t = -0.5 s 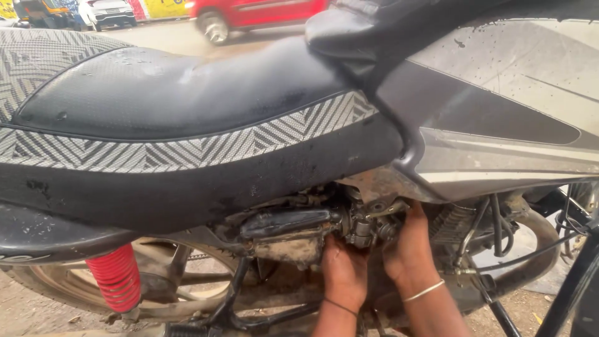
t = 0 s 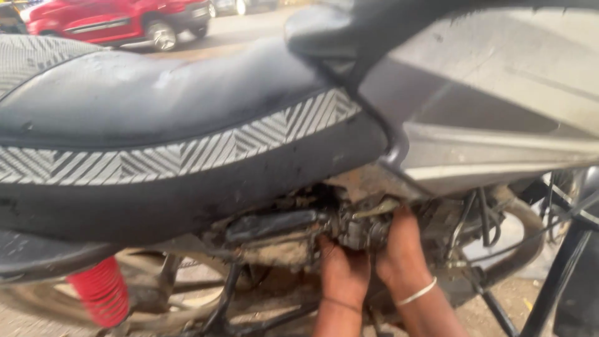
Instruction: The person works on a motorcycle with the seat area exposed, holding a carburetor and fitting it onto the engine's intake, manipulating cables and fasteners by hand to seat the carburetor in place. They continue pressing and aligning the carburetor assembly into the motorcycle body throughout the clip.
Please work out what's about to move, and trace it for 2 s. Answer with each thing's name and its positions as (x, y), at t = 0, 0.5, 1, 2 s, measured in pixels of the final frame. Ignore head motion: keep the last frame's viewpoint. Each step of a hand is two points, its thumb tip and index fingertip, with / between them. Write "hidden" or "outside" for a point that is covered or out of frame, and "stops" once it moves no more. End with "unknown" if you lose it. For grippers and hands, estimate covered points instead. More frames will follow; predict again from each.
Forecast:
right hand: (395, 202)/(379, 189) (394, 195)/(372, 187) (399, 182)/(385, 178) (421, 212)/(427, 211)

